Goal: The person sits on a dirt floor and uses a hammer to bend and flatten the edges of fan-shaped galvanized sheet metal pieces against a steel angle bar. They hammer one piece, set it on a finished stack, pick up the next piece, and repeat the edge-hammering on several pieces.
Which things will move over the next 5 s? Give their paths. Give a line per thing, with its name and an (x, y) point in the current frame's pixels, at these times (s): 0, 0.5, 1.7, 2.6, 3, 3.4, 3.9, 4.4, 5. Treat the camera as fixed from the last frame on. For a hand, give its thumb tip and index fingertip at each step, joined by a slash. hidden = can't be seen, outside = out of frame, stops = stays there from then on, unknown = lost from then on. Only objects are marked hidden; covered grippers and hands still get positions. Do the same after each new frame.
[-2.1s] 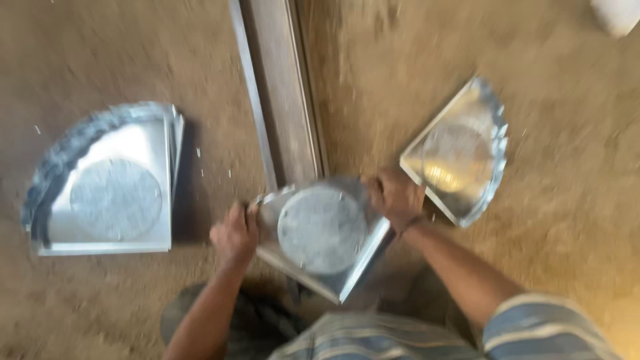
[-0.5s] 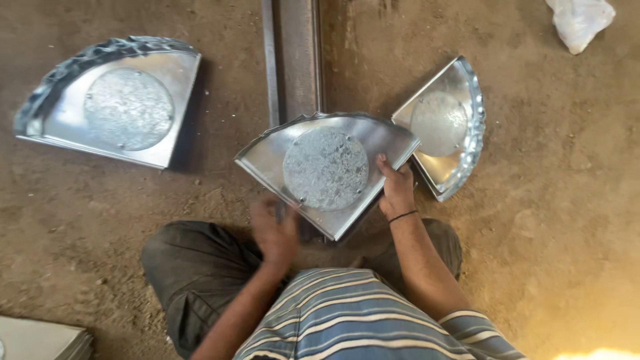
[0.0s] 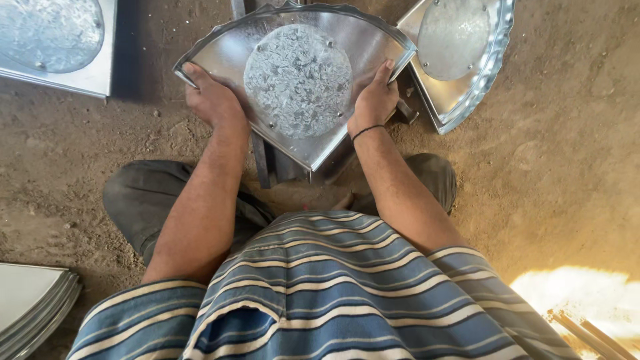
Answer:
fan-shaped galvanized metal piece: (298, 83) (299, 100) (305, 121) (296, 140) (298, 126) (446, 36) (458, 38) stops
fan-shaped galvanized metal piece: (48, 28) (48, 28) (48, 28) (48, 28) (48, 28) (37, 5) (263, 79) (319, 101) (297, 85)
left hand: (184, 63)/(212, 70) (190, 79)/(212, 84) (245, 57)/(229, 66) (225, 97)/(216, 93) (219, 77)/(201, 62) (124, 73)/(109, 61) (300, 125)/(293, 107) (223, 102)/(230, 112) (181, 68)/(200, 67)
right hand: (397, 52)/(377, 61) (394, 72)/(375, 74) (361, 68)/(377, 69) (342, 87)/(357, 86) (365, 77)/(374, 88) (480, 77)/(468, 99) (301, 96)/(296, 112) (382, 94)/(379, 89) (395, 50)/(375, 60)

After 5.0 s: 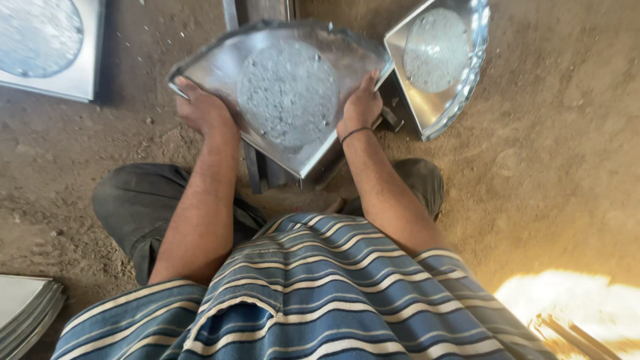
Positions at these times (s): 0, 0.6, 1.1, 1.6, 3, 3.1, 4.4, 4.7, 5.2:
fan-shaped galvanized metal piece: (287, 95) (285, 99) (284, 109) (285, 92) (423, 41) (432, 37) (441, 41) stops
fan-shaped galvanized metal piece: (35, 35) (35, 35) (35, 35) (35, 35) outside outside (288, 94) (288, 100) (287, 85)
left hand: (175, 78)/(194, 77) (172, 95)/(190, 93) (179, 88)/(184, 101) (210, 58)/(155, 41) (92, 62)/(91, 59) (92, 72)/(87, 58) (186, 83)/(210, 96) (189, 90)/(217, 106) (225, 46)/(170, 7)
right hand: (379, 63)/(362, 72) (375, 73)/(352, 85) (369, 77)/(349, 88) (376, 52)/(400, 53) (358, 23)/(367, 36) (354, 19)/(366, 26) (384, 58)/(361, 74) (382, 64)/(356, 83) (370, 46)/(391, 36)

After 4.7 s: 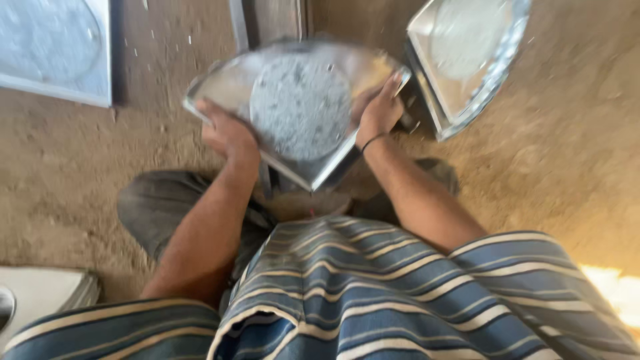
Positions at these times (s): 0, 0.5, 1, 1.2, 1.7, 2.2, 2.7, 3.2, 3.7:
fan-shaped galvanized metal piece: (300, 108) (300, 103) (311, 122) (310, 125) (305, 124) (456, 38) (466, 29) stops
fan-shaped galvanized metal piece: (42, 42) (42, 42) (42, 42) (42, 42) (42, 42) (43, 31) (278, 109) (303, 88) (298, 93)
left hand: (199, 97)/(228, 107) (235, 58)/(176, 22) (261, 70)/(243, 78) (248, 75)/(236, 79) (249, 73)/(233, 59) (132, 70)/(133, 69) (313, 169)/(313, 146) (211, 75)/(241, 86) (200, 92)/(229, 98)
right hand: (401, 65)/(372, 82) (389, 53)/(413, 38) (383, 80)/(389, 93) (377, 74)/(390, 85) (375, 65)/(382, 74) (498, 73)/(491, 93) (338, 67)/(341, 48) (395, 56)/(376, 62) (390, 67)/(377, 65)

